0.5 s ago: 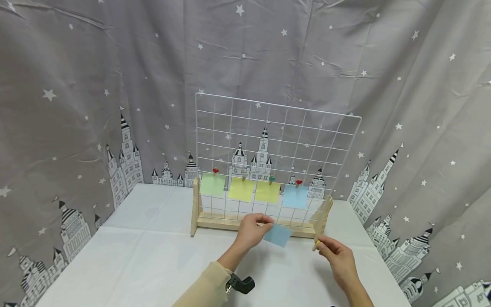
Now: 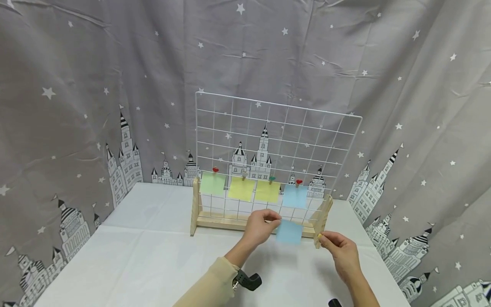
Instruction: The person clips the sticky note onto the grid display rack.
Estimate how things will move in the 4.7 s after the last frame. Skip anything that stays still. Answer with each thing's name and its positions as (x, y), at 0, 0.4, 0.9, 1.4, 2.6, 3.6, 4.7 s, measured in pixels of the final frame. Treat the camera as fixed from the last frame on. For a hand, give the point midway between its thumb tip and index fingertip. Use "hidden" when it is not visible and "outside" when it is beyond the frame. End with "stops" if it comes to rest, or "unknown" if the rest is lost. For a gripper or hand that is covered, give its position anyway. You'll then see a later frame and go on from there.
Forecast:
light blue sticky note: (289, 232) (296, 227) (304, 220) (308, 217) (320, 203) (321, 200) (319, 197)
small wooden clip with yellow heart: (319, 239) (323, 228) (326, 217) (328, 208) (327, 192) (323, 185) (321, 185)
left hand: (271, 220) (278, 215) (285, 208) (290, 205) (302, 192) stops
right hand: (310, 234) (314, 226) (319, 215) (320, 209) (321, 190) (316, 183) (312, 184)

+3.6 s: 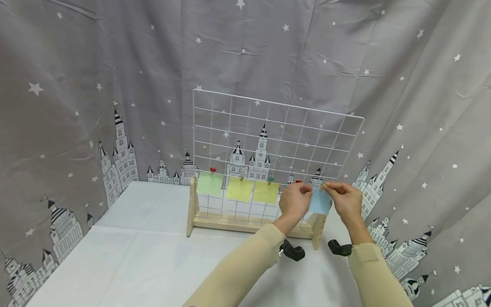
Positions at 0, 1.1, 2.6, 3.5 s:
left hand: (303, 190) (302, 189) (298, 195) (282, 202)

